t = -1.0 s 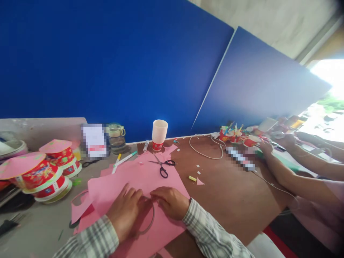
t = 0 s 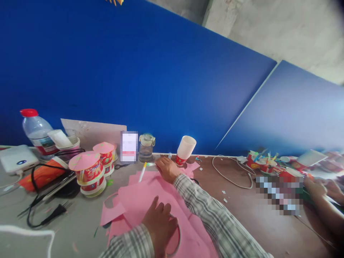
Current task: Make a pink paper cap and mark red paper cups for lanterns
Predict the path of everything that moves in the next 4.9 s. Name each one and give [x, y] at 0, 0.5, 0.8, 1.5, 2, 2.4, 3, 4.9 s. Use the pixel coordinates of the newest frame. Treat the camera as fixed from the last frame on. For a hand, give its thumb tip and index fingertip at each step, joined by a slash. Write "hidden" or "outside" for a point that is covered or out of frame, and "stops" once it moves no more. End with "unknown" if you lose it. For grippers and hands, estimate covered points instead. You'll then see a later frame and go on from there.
white marker with green end: [154, 164] [164, 162] [203, 175] outside outside outside [199, 232] [152, 198]
left hand: [172, 225]/[175, 222] outside/[176, 219] outside/[178, 220] [169, 255]/[179, 219] [173, 257]/[179, 220] stops
right hand: [155, 167]/[153, 164] [167, 163]/[165, 161] [196, 178]/[194, 177] outside outside outside [194, 236]/[191, 234] [151, 214]/[154, 220]

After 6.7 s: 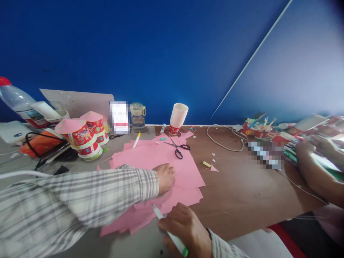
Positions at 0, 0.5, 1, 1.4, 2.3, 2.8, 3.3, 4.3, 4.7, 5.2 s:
white marker with green end: [170, 232] [145, 222] [144, 217] [154, 224] [158, 238] [171, 236] [184, 186] [172, 184] [175, 223] [153, 219]
left hand: [165, 188]/[166, 189] [171, 188]/[178, 184] [171, 187]/[178, 184] [163, 189]/[166, 189] [168, 188]/[170, 185] [161, 191]/[165, 188] [159, 196]/[167, 184] [154, 191]/[164, 181] [153, 193]/[165, 181] [160, 189]/[166, 184]
right hand: [167, 237]/[151, 227] [146, 213]/[138, 206] [147, 208]/[136, 200] [150, 223]/[146, 212] [155, 245]/[152, 237] [168, 251]/[159, 238] [175, 194]/[177, 179] [163, 192]/[166, 177] [168, 238]/[163, 223] [146, 221]/[146, 214]

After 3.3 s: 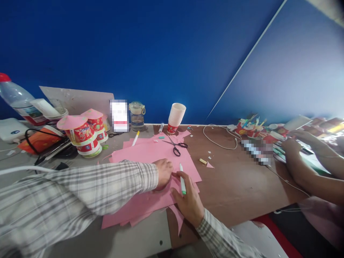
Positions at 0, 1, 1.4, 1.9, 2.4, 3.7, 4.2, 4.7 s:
thin gray ring: [161, 179] [158, 180] [157, 180] [158, 180] [158, 180] [157, 175] [179, 148] [181, 145]
white marker with green end: [182, 181] [171, 179] [174, 213] [153, 211] [163, 218] [160, 180] [186, 151] [174, 150]
left hand: [158, 191]/[166, 180] [154, 186]/[163, 176] [153, 188]/[164, 177] [159, 184]/[165, 179] [157, 185]/[165, 179] [135, 176]/[139, 166] [129, 172]/[132, 163] [129, 177]/[136, 161]
right hand: [174, 188]/[176, 174] [162, 187]/[165, 172] [168, 226]/[163, 213] [147, 213]/[146, 207] [157, 219]/[155, 212] [159, 187]/[152, 182] [186, 157]/[178, 150] [170, 157]/[169, 146]

